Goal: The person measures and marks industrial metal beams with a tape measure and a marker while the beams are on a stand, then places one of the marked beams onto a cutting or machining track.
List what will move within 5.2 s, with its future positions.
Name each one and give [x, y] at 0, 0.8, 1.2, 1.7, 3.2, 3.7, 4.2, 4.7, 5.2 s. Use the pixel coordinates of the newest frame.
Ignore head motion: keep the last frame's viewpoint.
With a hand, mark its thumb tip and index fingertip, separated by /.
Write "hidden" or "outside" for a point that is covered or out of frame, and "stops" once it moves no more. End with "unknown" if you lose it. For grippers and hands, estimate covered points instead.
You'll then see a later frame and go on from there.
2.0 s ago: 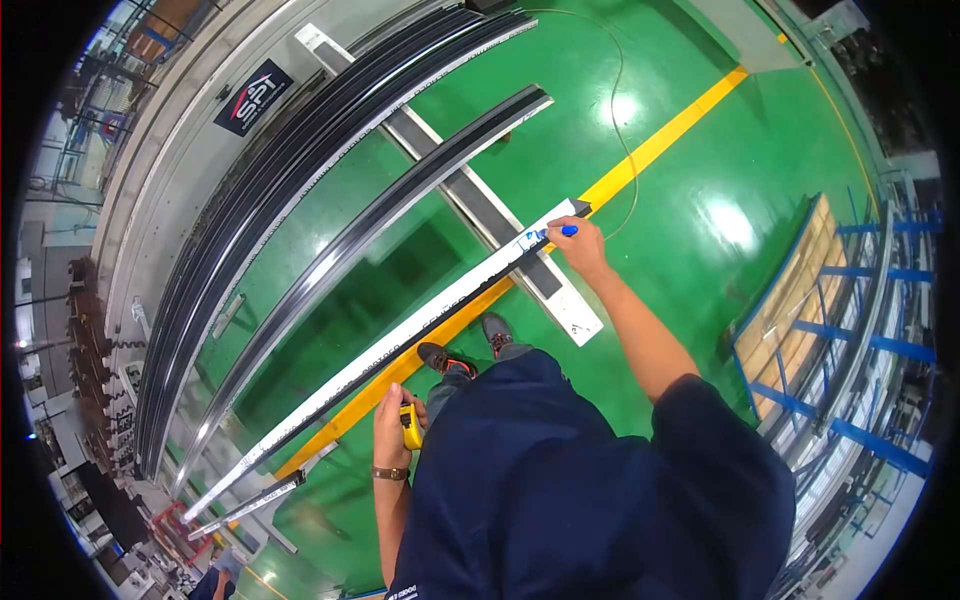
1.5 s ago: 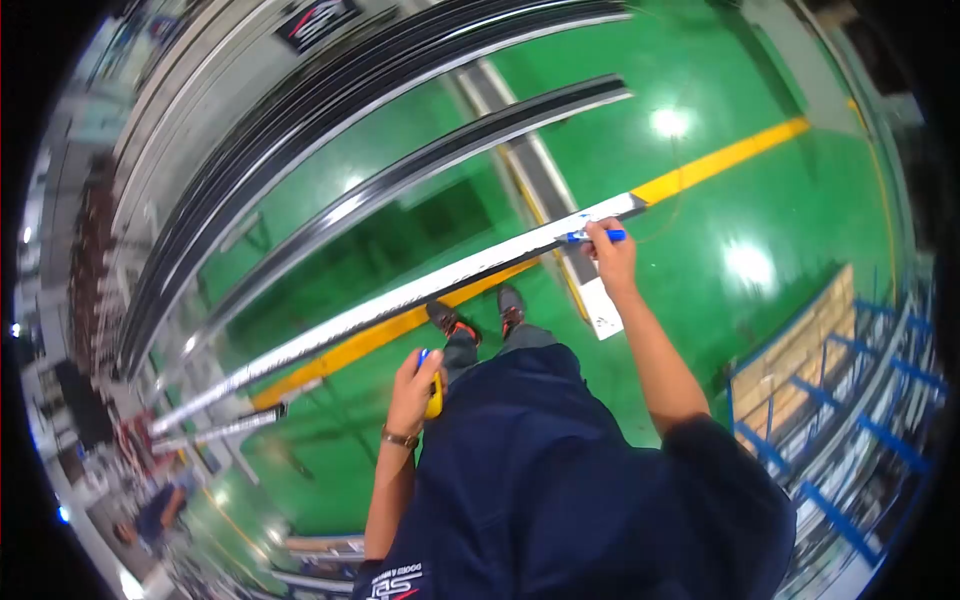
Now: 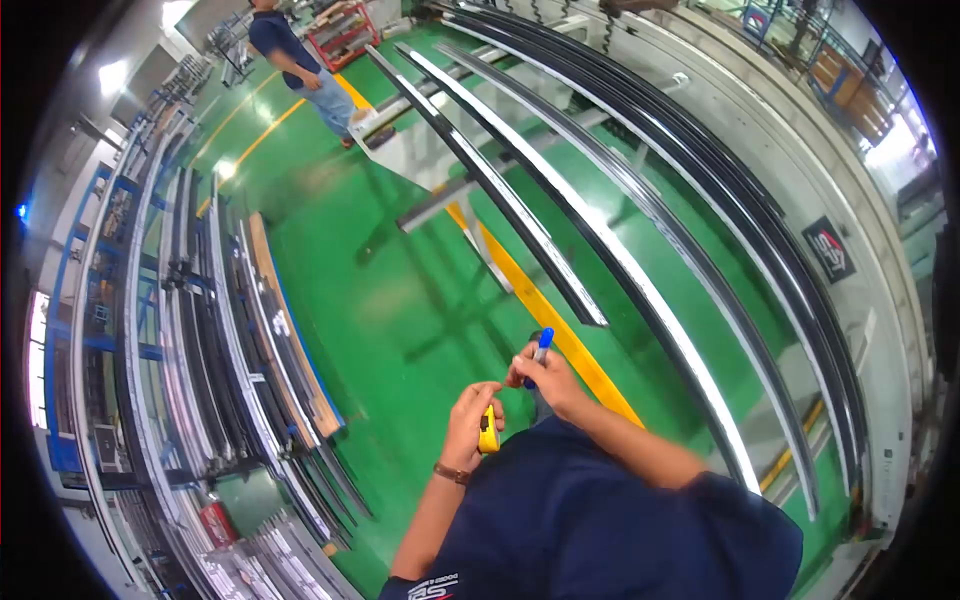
blue marker pen: [538, 355] [479, 190] [491, 173] [551, 198] [489, 115] [499, 120] [550, 130] [602, 181] [616, 189]
yellow tape measure: [487, 430] [466, 211] [479, 182] [539, 209] [482, 118] [491, 123] [523, 144] [585, 201] [591, 211]
left hand: [488, 390]/[498, 386] [462, 196]/[461, 196] [411, 119]/[406, 119] [438, 123]/[444, 127] [420, 66]/[429, 68] [436, 75]/[444, 79] [518, 131]/[525, 140] [577, 178]/[583, 192] [586, 189]/[590, 200]
right hand: [515, 362]/[515, 373] [454, 198]/[463, 202] [473, 178]/[487, 187] [531, 205]/[539, 210] [477, 118]/[487, 117] [484, 122]/[496, 126] [532, 126]/[544, 138] [602, 182]/[605, 186] [615, 183]/[618, 189]

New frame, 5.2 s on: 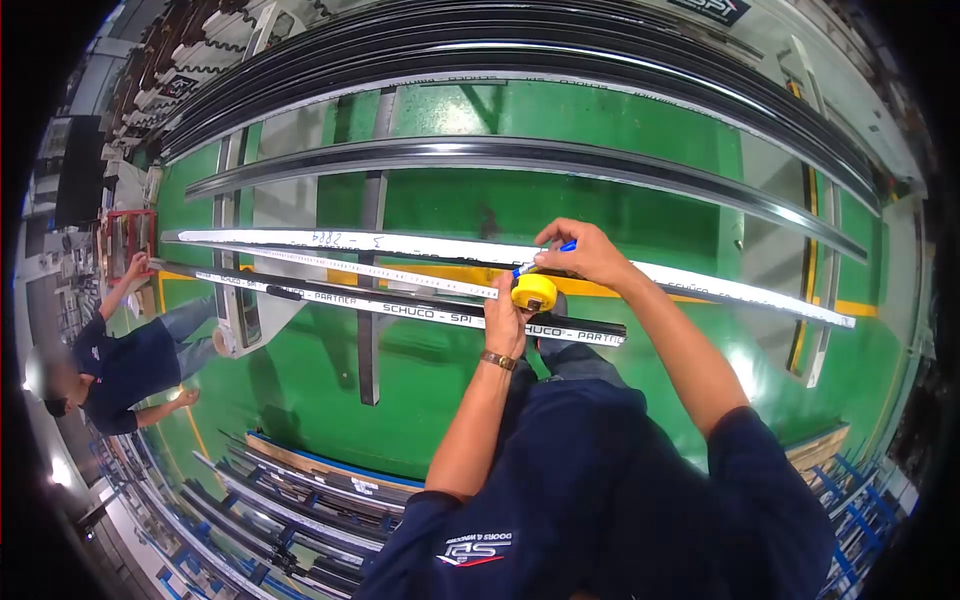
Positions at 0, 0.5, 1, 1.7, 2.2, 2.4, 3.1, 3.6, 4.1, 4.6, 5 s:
blue marker pen: [546, 258] [561, 255] [565, 259] [590, 179] [397, 212] [378, 230] [398, 218] [572, 227] [622, 247] [611, 249] [610, 249]
yellow tape measure: [534, 292] [550, 298] [563, 302] [566, 271] [564, 256] [554, 255] [557, 254] [620, 265] [668, 274] stops
left hand: [504, 273]/[518, 273] [516, 278]/[531, 277] [529, 283]/[546, 275] [523, 263]/[548, 264] [541, 249]/[561, 246] [524, 250]/[550, 244] [531, 248]/[555, 243] [596, 264]/[613, 272] [638, 274]/[651, 275] stops
right hand: [541, 257]/[545, 248] [552, 247]/[563, 246] [556, 267]/[549, 247] [576, 182]/[577, 170] [387, 214]/[386, 209] [367, 234]/[368, 227] [389, 223]/[389, 213] [563, 230]/[556, 220] [610, 252]/[603, 248] [599, 255]/[594, 252] [598, 252]/[594, 245]

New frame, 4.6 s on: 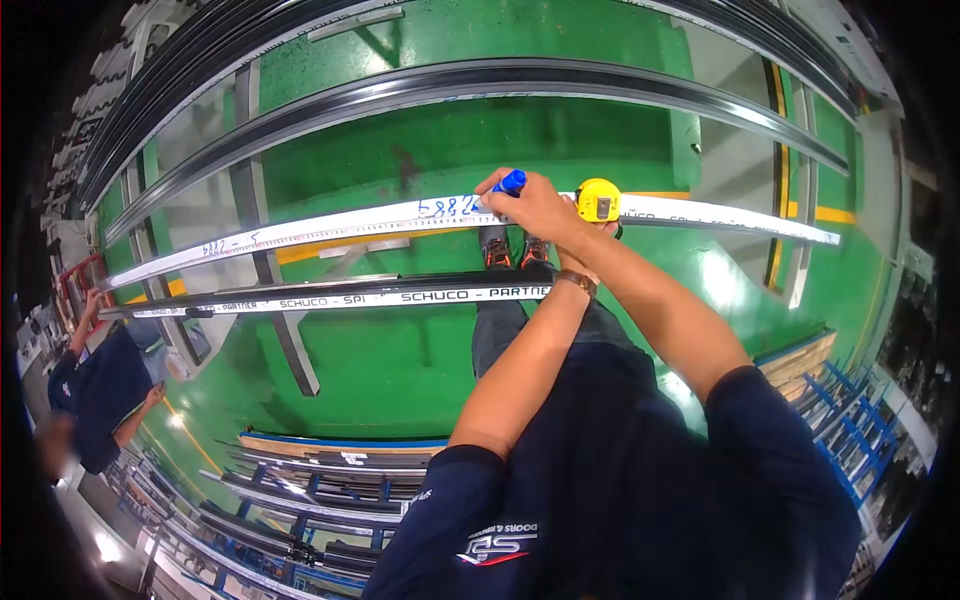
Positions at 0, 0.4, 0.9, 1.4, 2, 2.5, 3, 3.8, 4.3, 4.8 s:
blue marker pen: [502, 187] [500, 188] [623, 162] [762, 201] [762, 203] [754, 202] [809, 202] [819, 327] [615, 475] [466, 489]
yellow tape measure: [597, 201] [598, 202] hidden hidden [770, 219] [768, 218] [775, 229] [800, 347] [600, 488] [460, 479]
left hand: [559, 204]/[577, 194] [561, 202]/[583, 196] [619, 199]/[637, 209] [737, 219]/[745, 225] [760, 216]/[763, 216] [754, 214]/[759, 214] [767, 220]/[774, 222] [677, 343]/[681, 317] [453, 471]/[463, 449] [418, 470]/[426, 450]
right hand: [484, 199]/[481, 194] [481, 195]/[479, 186] [608, 164]/[598, 157] [756, 202]/[748, 193] [759, 209]/[750, 206] [752, 209]/[743, 206] [801, 200]/[799, 186] [797, 353]/[807, 318] [591, 499]/[594, 466] [455, 505]/[444, 483]

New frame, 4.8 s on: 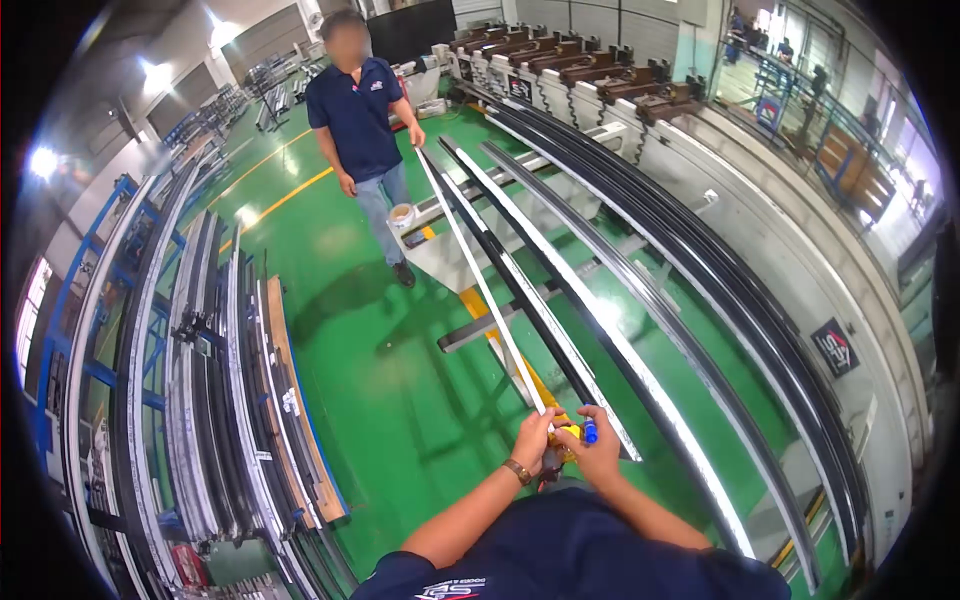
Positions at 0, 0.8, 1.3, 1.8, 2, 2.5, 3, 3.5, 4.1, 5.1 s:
blue marker pen: [590, 429] [489, 350] [408, 305] [354, 283] [327, 266] [294, 246] [298, 208] [293, 198] [320, 204] [399, 280]
yellow tape measure: [566, 436] [454, 426] [338, 426] [312, 396] [301, 375] [294, 284] [285, 243] [273, 221] [294, 222] [340, 233]
left hand: [550, 409]/[561, 412] [447, 406]/[458, 403] [339, 396]/[354, 402] [303, 368]/[321, 370] [287, 349]/[306, 345] [298, 263]/[296, 264] [293, 234]/[289, 236] [282, 212]/[283, 212] [306, 212]/[309, 216] [357, 236]/[358, 240]
right hand: [559, 436]/[582, 416] [471, 358]/[485, 341] [397, 299]/[405, 292] [345, 290]/[350, 273] [318, 276]/[324, 260] [288, 253]/[290, 245] [297, 202]/[296, 212] [292, 193]/[291, 201] [321, 198]/[320, 204] [394, 273]/[409, 281]

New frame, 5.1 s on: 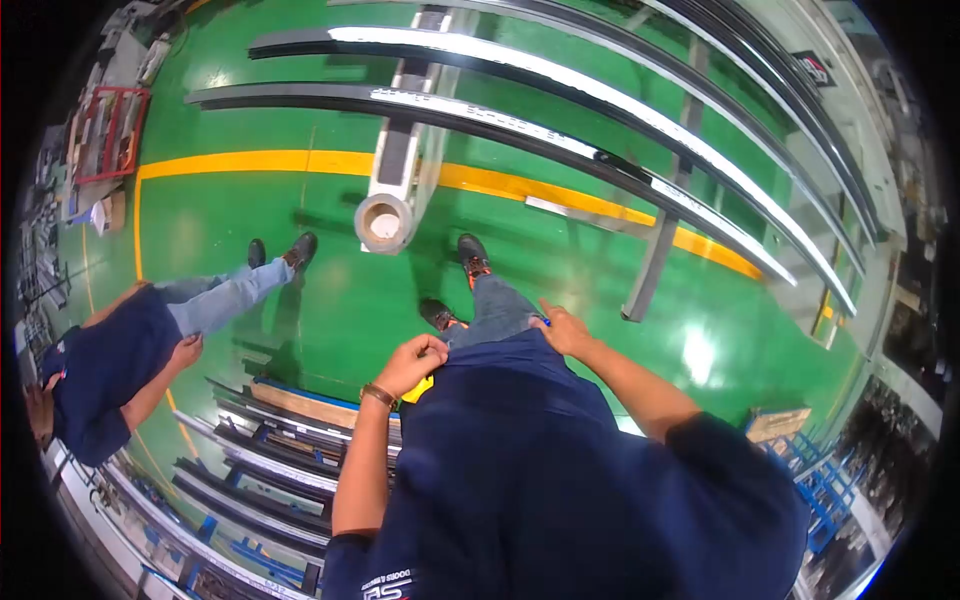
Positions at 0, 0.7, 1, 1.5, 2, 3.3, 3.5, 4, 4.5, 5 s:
roll of white printed tape: [384, 222] [380, 223] [398, 242] [543, 361] [681, 432] [840, 363] [850, 357] [852, 327] [847, 290] [842, 290]
left hand: [443, 359]/[443, 355] [358, 398]/[360, 404] [261, 314]/[267, 318] [386, 319]/[382, 316] [653, 422]/[654, 397] [836, 358]/[837, 345] [846, 351]/[848, 342] [850, 320]/[850, 317] [843, 272]/[840, 269] [833, 267]/[830, 265]
right hand: [532, 322]/[540, 301] [385, 224]/[398, 209] [411, 243]/[427, 230] [551, 357]/[549, 347] [683, 433]/[674, 424] [834, 365]/[831, 364] [844, 358]/[842, 357] [845, 330]/[842, 330] [847, 290]/[840, 296] [847, 285]/[842, 293]

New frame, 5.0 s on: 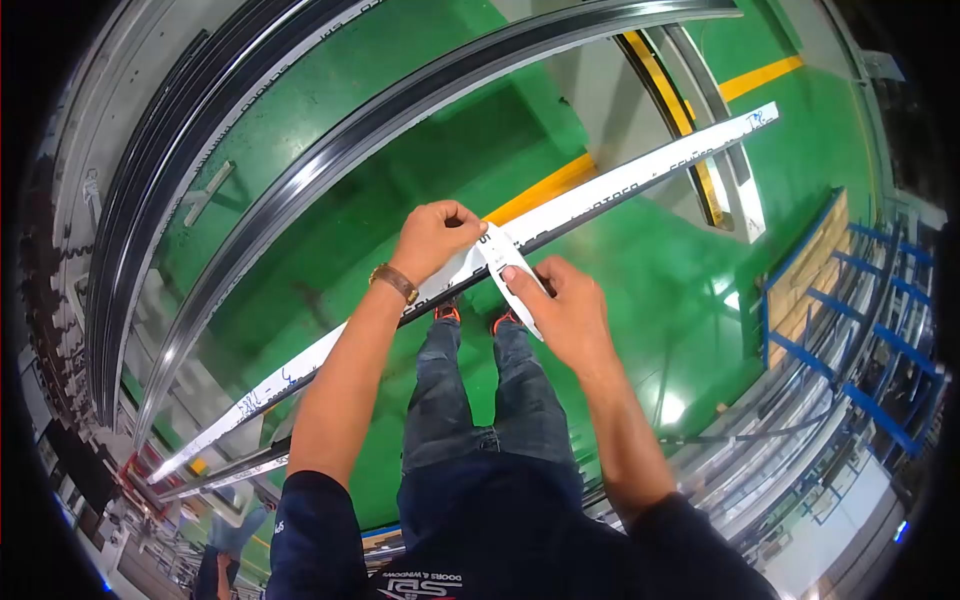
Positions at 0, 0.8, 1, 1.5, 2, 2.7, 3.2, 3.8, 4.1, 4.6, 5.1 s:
roll of white printed tape: [519, 292] [524, 295] [536, 323] [475, 210] [467, 201] [472, 198] [481, 193] [539, 321] [470, 213] [458, 196] [464, 196]
left hand: [479, 226]/[471, 227] [495, 215]/[472, 240] [497, 209]/[474, 236] [473, 206]/[456, 217] [459, 214]/[462, 218] [451, 197]/[446, 195] [455, 229]/[449, 261] [452, 226]/[446, 259] [452, 225]/[443, 247] [453, 207]/[459, 214] [457, 194]/[464, 185]
right hand: [512, 273]/[535, 293] [514, 284]/[533, 295] [530, 312]/[541, 322] [493, 248]/[495, 234] [492, 225]/[480, 223] [429, 150]/[459, 176] [455, 134]/[458, 161] [533, 317]/[534, 321] [487, 240]/[483, 232] [488, 224]/[472, 219] [450, 143]/[461, 186]

